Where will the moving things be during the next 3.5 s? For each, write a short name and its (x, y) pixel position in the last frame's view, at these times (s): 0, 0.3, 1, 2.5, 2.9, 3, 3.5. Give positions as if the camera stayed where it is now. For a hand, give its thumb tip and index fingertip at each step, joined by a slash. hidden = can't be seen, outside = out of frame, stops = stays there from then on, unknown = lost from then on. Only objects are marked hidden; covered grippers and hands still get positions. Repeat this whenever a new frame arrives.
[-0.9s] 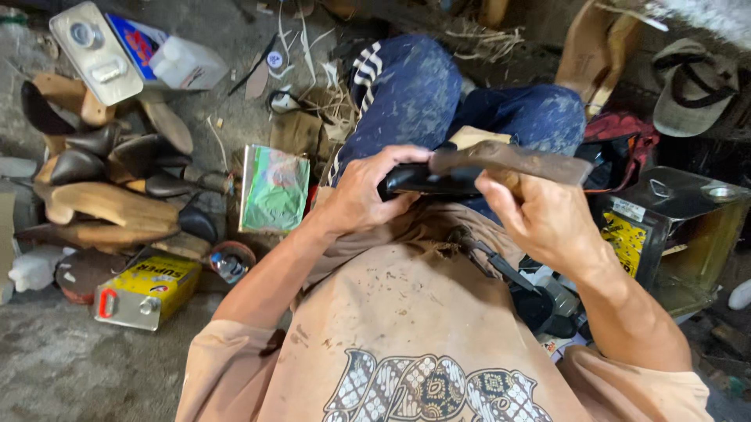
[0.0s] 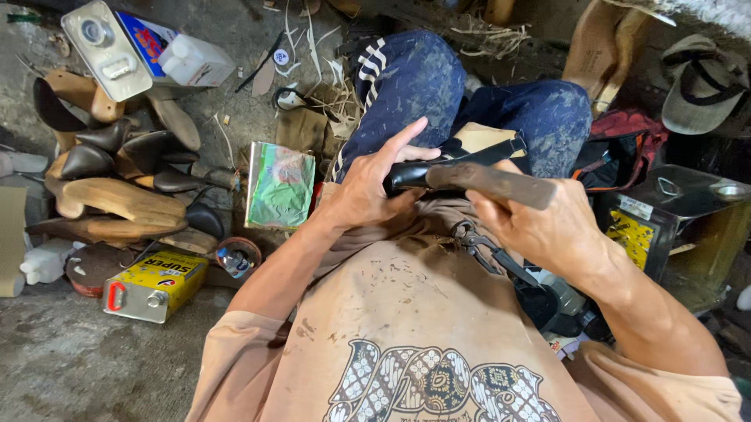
cobbler's hammer with wooden handle: (499, 190) (528, 176) (643, 186) hidden hidden hidden outside
black leather shoe on wooden last: (452, 162) (451, 160) (453, 158) (477, 138) (451, 138) (435, 119) (436, 128)
left hand: (411, 193)/(420, 121) (422, 193)/(425, 121) (457, 189)/(436, 112) (464, 215)/(463, 219) (428, 155)/(418, 110) (409, 111)/(443, 90) (409, 95)/(455, 93)
right hand: (480, 191)/(496, 190) (504, 180)/(519, 199) (625, 183)/(609, 192) unknown

